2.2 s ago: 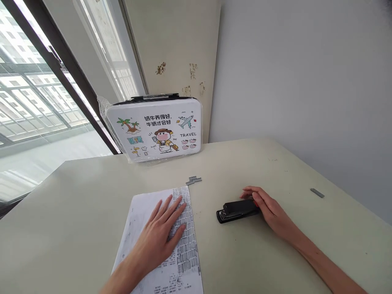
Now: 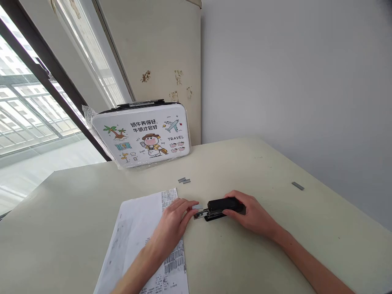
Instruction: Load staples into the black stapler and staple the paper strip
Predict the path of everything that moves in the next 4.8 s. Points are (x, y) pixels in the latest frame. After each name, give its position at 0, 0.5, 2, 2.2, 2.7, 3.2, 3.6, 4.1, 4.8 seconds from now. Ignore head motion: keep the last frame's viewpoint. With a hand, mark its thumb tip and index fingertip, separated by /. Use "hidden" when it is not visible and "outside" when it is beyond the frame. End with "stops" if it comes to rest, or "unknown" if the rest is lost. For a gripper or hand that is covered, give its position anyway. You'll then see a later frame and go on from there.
black stapler: (225, 208) (225, 208) (223, 215) (222, 217) (221, 222) (223, 227) (229, 243) (223, 247) (218, 248)
printed white paper: (146, 244) (146, 244) (146, 244) (146, 244) (153, 249) (160, 255) (165, 259) (169, 250) (172, 249)
left hand: (196, 208)/(201, 205) (200, 215)/(201, 214) (213, 229)/(208, 211) (208, 230)/(201, 211) unknown
right hand: (224, 209)/(225, 205) (224, 209)/(225, 204) (223, 217)/(221, 209) (222, 219)/(221, 211) (221, 223)/(221, 217) (224, 229)/(223, 223) (231, 248)/(228, 237) (205, 221)/(199, 213) (202, 222)/(200, 215)

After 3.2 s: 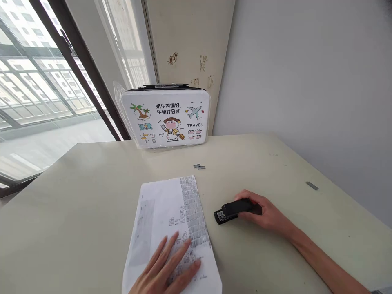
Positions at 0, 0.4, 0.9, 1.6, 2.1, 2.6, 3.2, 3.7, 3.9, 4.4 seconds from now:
black stapler: (237, 211) (242, 225) (238, 226) (232, 227) (230, 229) (261, 216) (233, 227) (234, 227) (233, 227) (261, 216)
printed white paper: (178, 225) (181, 229) (185, 223) (186, 222) (187, 222) (186, 220) (187, 222) (187, 221) (187, 221) (183, 225)
right hand: (238, 212)/(237, 207) (245, 229)/(241, 220) (223, 201)/(215, 195) (218, 203)/(214, 198) (219, 205)/(213, 198) (220, 206)/(211, 193) (222, 200)/(215, 192) (222, 202)/(215, 193) (221, 203)/(214, 194) (222, 208)/(211, 193)

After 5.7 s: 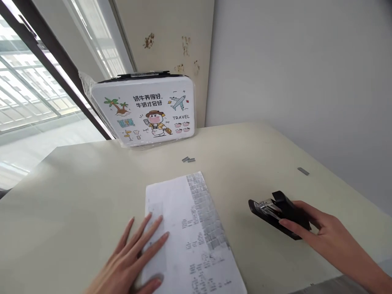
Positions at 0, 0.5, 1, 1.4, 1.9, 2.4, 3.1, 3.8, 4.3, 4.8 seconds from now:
black stapler: (261, 208) (286, 202) (251, 186) (191, 183) (190, 183) (189, 183) (185, 187) (190, 176) (170, 167) (171, 163)
printed white paper: (185, 233) (268, 196) (274, 193) stops
strip of staples: hidden hidden hidden hidden hidden hidden (147, 188) (149, 190) (150, 191) (164, 196)
left hand: (157, 270)/(169, 237) (259, 216)/(256, 191) (206, 196)/(213, 191) (159, 178)/(164, 180) (149, 175)/(155, 177) (144, 172)/(151, 171) (148, 177)/(154, 175) (153, 182)/(158, 181) (147, 179)/(156, 176) (156, 179)/(173, 180)

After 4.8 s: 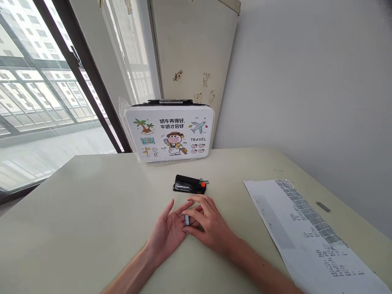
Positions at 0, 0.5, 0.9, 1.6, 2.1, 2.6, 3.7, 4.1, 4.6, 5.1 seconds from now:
black stapler: (189, 185) (189, 185) (189, 185) (189, 185) (189, 185) (189, 185) (189, 185) (189, 185) (190, 182) (242, 208)
printed white paper: (298, 230) (298, 230) (298, 230) (298, 230) (298, 230) (298, 230) (236, 243) (189, 243) (187, 249) (177, 241)
strip of staples: (187, 220) (233, 191) (338, 211) (338, 216) stops
left hand: (178, 199)/(194, 202) (178, 199)/(193, 200) (182, 199)/(192, 200) (191, 209)/(179, 218) (188, 209)/(178, 211) (189, 210)/(180, 213) (205, 229)/(199, 235) (204, 242)/(211, 214) (200, 241)/(210, 216) (186, 225)/(196, 204)
right hand: (185, 226)/(182, 215) (231, 196)/(231, 187) (331, 209)/(334, 210) (223, 210)/(221, 206) (223, 211)/(220, 210) (223, 211)/(220, 212) (241, 258)/(241, 226) (207, 243)/(207, 211) (194, 184)/(193, 179) (246, 209)/(241, 203)

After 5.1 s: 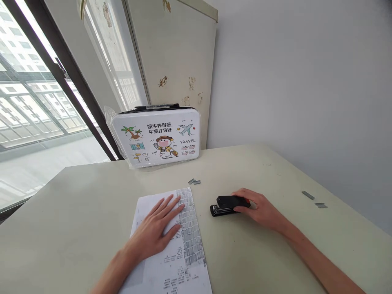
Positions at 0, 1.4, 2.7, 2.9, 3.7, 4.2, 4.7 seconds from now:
black stapler: (232, 205) (235, 207) (235, 208) (234, 208) (235, 208) (236, 212) (230, 222)
strip of staples: (192, 181) (192, 181) (200, 205) (204, 209) (207, 213) (211, 221) hidden
left hand: (179, 227)/(187, 206) (212, 214)/(207, 215) (201, 206)/(200, 204) (204, 210)/(205, 208) (208, 214)/(209, 213) (211, 228)/(210, 223) (220, 231)/(210, 227)
right hand: (234, 206)/(230, 200) (235, 210)/(235, 205) (235, 211)/(234, 206) (235, 211)/(234, 206) (235, 211)/(234, 205) (236, 213)/(233, 206) (232, 223)/(227, 215)

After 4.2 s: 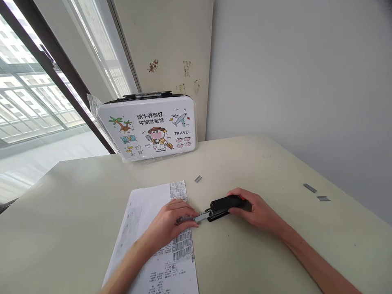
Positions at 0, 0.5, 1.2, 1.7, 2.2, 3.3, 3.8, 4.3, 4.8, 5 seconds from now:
black stapler: (228, 207) (222, 218) (220, 221) (223, 222) (227, 235) (223, 258) (223, 263) (252, 244) (235, 248) (238, 223)
printed white paper: (156, 238) (156, 238) (156, 238) (150, 260) (150, 275) (175, 257) (177, 256) (177, 254) (169, 259) (167, 257)
left hand: (201, 225)/(201, 219) (210, 228)/(202, 222) (195, 232)/(193, 221) outside/(192, 275) outside outside/(227, 284) outside/(226, 282) outside/(227, 280) outside/(218, 293) outside/(195, 280)
right hand: (229, 208)/(226, 201) (224, 219)/(219, 211) (224, 223)/(219, 213) (225, 226)/(221, 216) (229, 240)/(226, 229) (205, 233)/(203, 219) (203, 234)/(202, 217) (202, 235)/(195, 216) (238, 255)/(230, 242) (237, 226)/(235, 216)

